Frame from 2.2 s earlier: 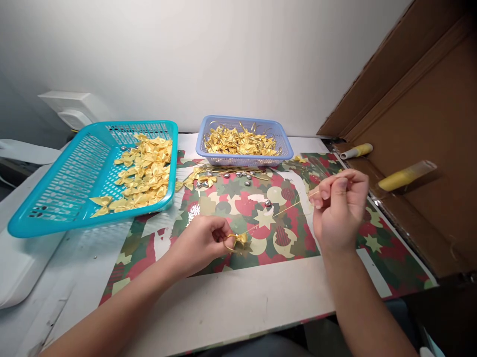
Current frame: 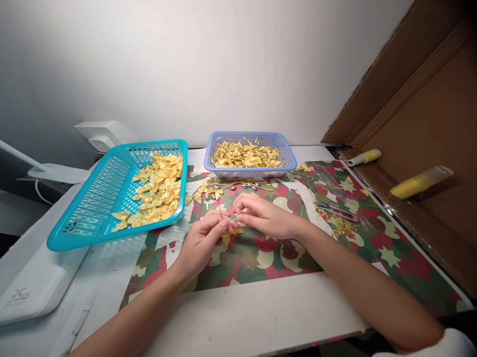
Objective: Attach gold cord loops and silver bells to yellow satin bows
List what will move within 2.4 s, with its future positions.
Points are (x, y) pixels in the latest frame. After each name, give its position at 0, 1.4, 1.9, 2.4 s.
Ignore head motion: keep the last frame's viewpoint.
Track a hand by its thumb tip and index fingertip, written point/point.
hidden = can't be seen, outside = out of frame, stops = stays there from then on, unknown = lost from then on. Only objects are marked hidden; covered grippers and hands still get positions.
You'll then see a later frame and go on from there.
yellow satin bow: (230, 234) (224, 248) (230, 240) (235, 236)
thin gold cord: (226, 221) (234, 226) (231, 229) (232, 224)
left hand: (228, 220)/(232, 239) (227, 230)/(222, 254) (229, 223)/(226, 249) (232, 222)/(236, 235)
right hand: (237, 217)/(243, 223) (240, 206)/(243, 211) (241, 205)/(241, 204) (229, 218)/(232, 223)

